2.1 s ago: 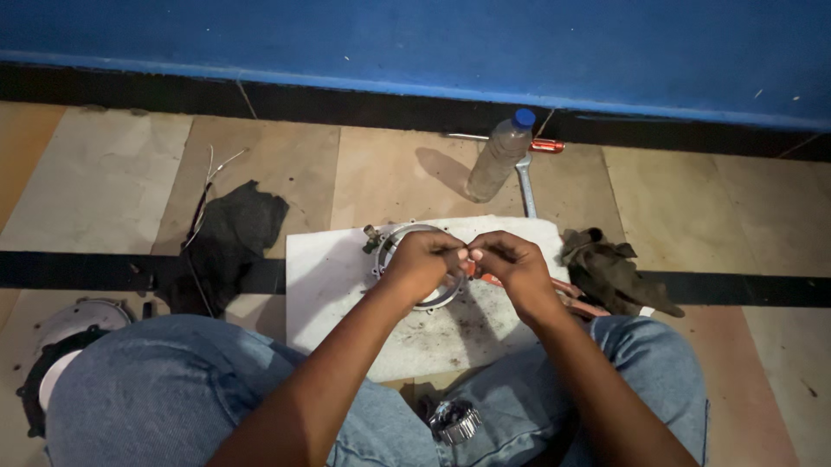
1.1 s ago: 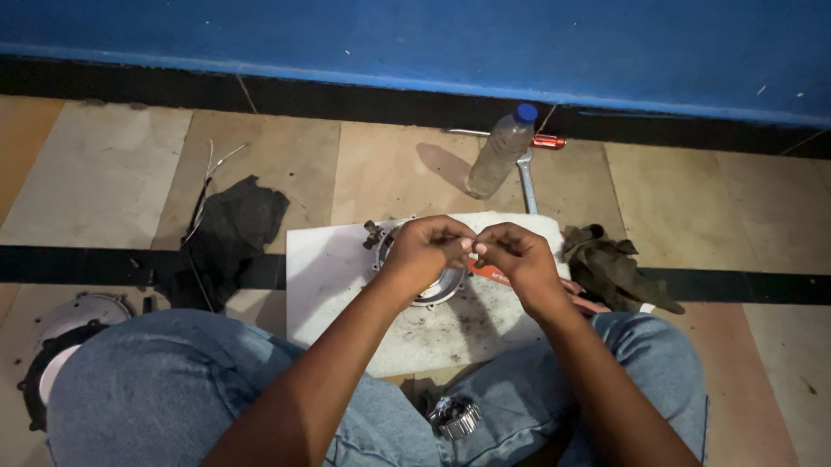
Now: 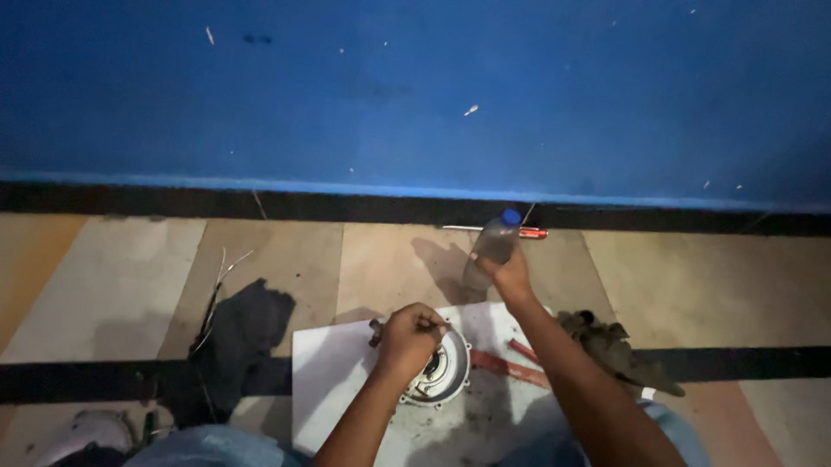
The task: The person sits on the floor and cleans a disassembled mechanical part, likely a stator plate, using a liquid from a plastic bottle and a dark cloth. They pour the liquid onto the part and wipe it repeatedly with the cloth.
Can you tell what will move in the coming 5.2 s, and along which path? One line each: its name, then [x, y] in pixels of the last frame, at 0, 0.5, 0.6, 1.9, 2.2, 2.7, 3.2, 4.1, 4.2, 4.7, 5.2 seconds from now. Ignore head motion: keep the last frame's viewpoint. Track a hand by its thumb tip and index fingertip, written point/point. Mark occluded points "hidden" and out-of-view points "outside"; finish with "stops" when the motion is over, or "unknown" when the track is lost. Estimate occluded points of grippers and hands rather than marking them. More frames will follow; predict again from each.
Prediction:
clear plastic bottle with blue cap: [492, 250] [516, 310] [511, 319] [508, 324] [506, 325] [495, 325] [493, 324] [493, 322] [495, 323] [496, 321] [507, 324]
small metal part: [435, 326] [424, 325] [423, 329] [425, 335] [426, 336] [429, 337] [424, 341] [423, 337] [424, 338] [423, 329] [426, 336]
left hand: [445, 329]/[442, 326] [436, 325]/[435, 326] [432, 328]/[438, 327] [426, 341]/[433, 336] [430, 340]/[431, 343] [435, 340]/[429, 349] [431, 345]/[422, 346] [424, 332]/[431, 331] [425, 336]/[431, 335] [428, 326]/[430, 330] [431, 341]/[434, 338]
right hand: [475, 257]/[495, 234] [495, 324]/[504, 285] [497, 339]/[501, 290] [499, 334]/[480, 309] [491, 342]/[477, 310] [485, 344]/[475, 300] [486, 344]/[475, 299] [487, 344]/[481, 296] [486, 343]/[480, 297] [489, 344]/[481, 296] [500, 336]/[479, 306]

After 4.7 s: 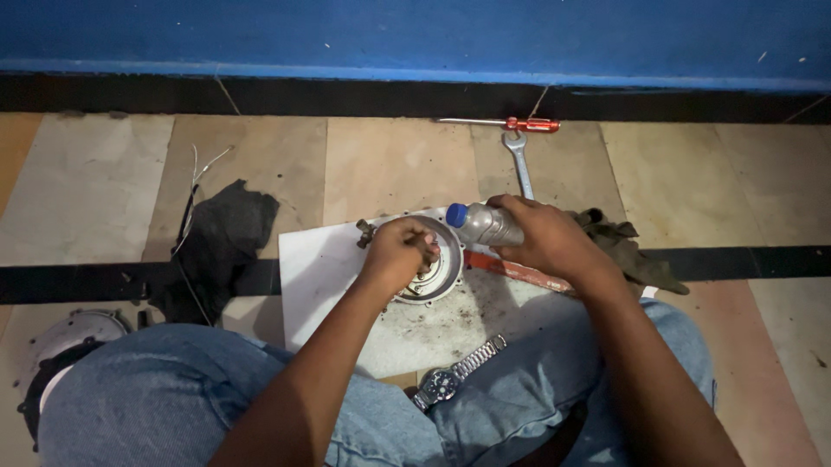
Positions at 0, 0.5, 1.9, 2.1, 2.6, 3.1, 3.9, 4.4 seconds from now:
left hand: [432, 237]/[433, 241] [435, 252]/[438, 249] [444, 244]/[438, 260] [439, 248]/[438, 249] [442, 245]/[446, 245] [431, 250]/[434, 244] [440, 250]/[439, 248] [439, 242]/[436, 242]

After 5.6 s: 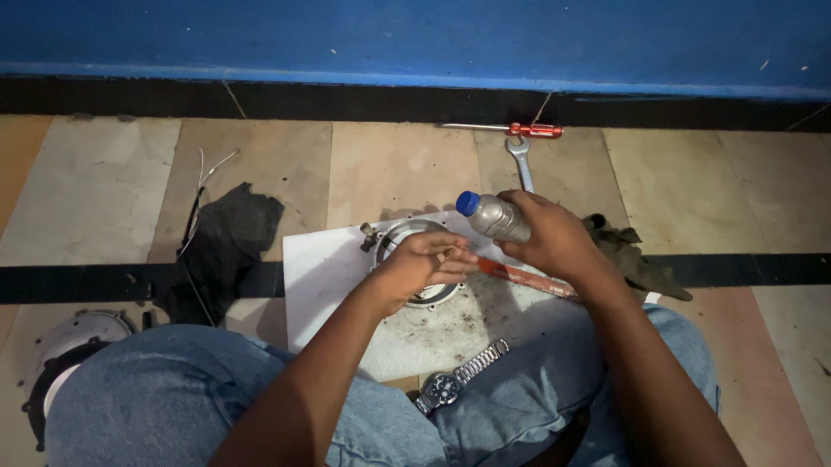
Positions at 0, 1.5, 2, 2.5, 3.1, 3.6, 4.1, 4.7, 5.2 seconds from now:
clear plastic bottle with blue cap: [512, 224] [512, 224] [511, 226] [507, 228] [505, 230] [521, 231] [529, 226] [526, 223] [507, 230]
small metal part: [445, 254] [436, 258] [436, 246] [437, 255] [436, 235] [442, 236] [439, 245] [439, 244] [439, 236]
left hand: [450, 250]/[464, 244] [437, 248]/[448, 238] [441, 243]/[447, 240] [442, 248]/[448, 252] [435, 239]/[444, 227] [452, 245]/[444, 243] [441, 251]/[445, 248] [443, 246]/[448, 248] [448, 237]/[446, 242]
right hand: [501, 247]/[501, 200] [500, 248]/[506, 200] [500, 250]/[505, 202] [498, 254]/[502, 204] [497, 254]/[502, 207] [512, 247]/[490, 206] [521, 225]/[491, 207] [519, 229]/[487, 206] [500, 250]/[491, 204]

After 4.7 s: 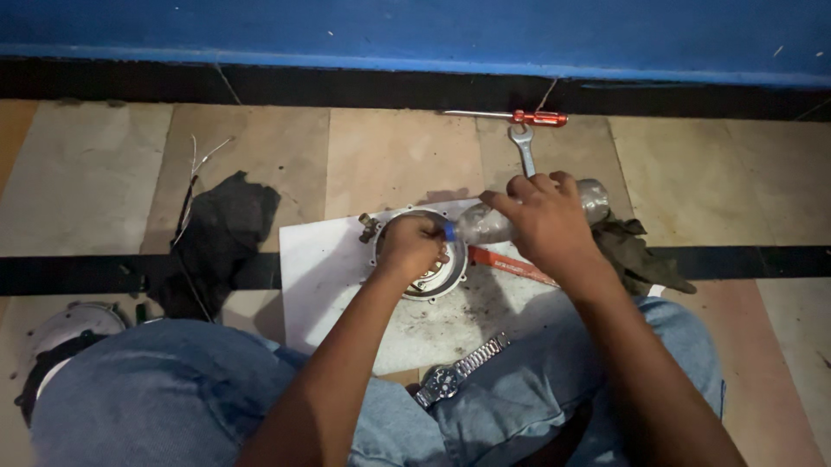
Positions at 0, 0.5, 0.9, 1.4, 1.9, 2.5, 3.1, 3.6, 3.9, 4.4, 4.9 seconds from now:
clear plastic bottle with blue cap: [528, 214] [509, 221] [514, 216] [516, 216] [516, 215] [517, 212] [517, 206] [519, 210] [513, 213] stops
small metal part: [438, 235] [438, 227] [431, 226] [434, 228] hidden hidden hidden hidden [415, 206] [427, 218] [436, 219]
left hand: [442, 237]/[447, 239] [447, 228]/[445, 233] [434, 220]/[440, 222] [443, 228]/[432, 237] [436, 215]/[424, 205] [405, 235]/[411, 226] [448, 248]/[456, 245] [421, 211]/[425, 197] [414, 204]/[420, 198] [435, 215]/[436, 215] [445, 218]/[449, 220]
right hand: [521, 219]/[489, 196] [501, 242]/[493, 194] [506, 238]/[501, 188] [507, 237]/[504, 188] [508, 236]/[506, 187] [509, 232]/[508, 186] [509, 228]/[511, 181] [508, 231]/[513, 183] [507, 234]/[508, 187] stops

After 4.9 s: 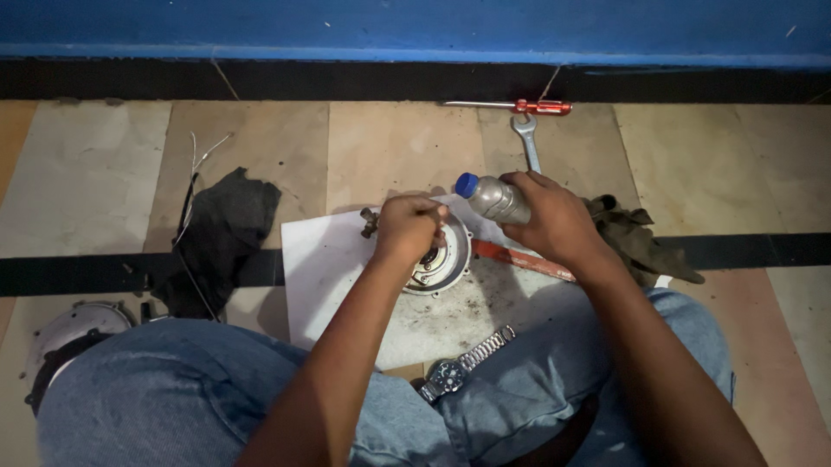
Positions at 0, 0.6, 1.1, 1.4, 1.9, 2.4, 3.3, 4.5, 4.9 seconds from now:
clear plastic bottle with blue cap: [510, 206] [510, 205] [521, 209] [534, 202] [535, 199] [537, 198] [517, 195] stops
left hand: [444, 210]/[448, 212] [456, 214]/[457, 214] [442, 213]/[445, 214] [441, 219]/[446, 217] [441, 228]/[445, 221] [445, 227]/[446, 222] [436, 216]/[439, 212] [435, 228]/[430, 232] [435, 220]/[440, 216]
right hand: [504, 228]/[504, 180] [503, 230]/[504, 183] [514, 223]/[500, 190] [528, 202]/[496, 184] [529, 199]/[496, 181] [526, 198]/[493, 179] [513, 214]/[510, 164] stops

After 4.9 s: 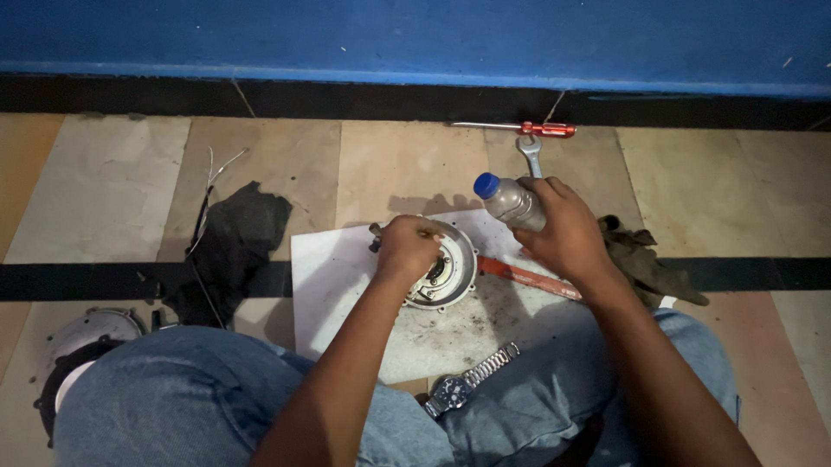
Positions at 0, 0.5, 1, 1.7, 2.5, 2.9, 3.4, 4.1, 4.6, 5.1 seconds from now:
small metal part: [434, 235] [427, 232] [427, 230] [439, 226] [421, 212] [429, 222] [426, 223] [422, 228] [432, 236] [441, 239]
left hand: [441, 235]/[446, 230] [430, 239]/[433, 228] [424, 234]/[430, 232] [447, 221]/[445, 235] [425, 201]/[426, 211] [438, 218]/[442, 213] [433, 224]/[440, 210] [423, 228]/[423, 231] [435, 237]/[436, 232] [445, 248]/[451, 241]
right hand: [515, 232]/[521, 182] [513, 230]/[523, 181] [513, 231]/[525, 183] [512, 230]/[523, 186] [509, 232]/[520, 187] [508, 234]/[519, 189] [507, 235]/[518, 190] [507, 240]/[511, 193] [513, 241]/[504, 200] [523, 218]/[496, 206]

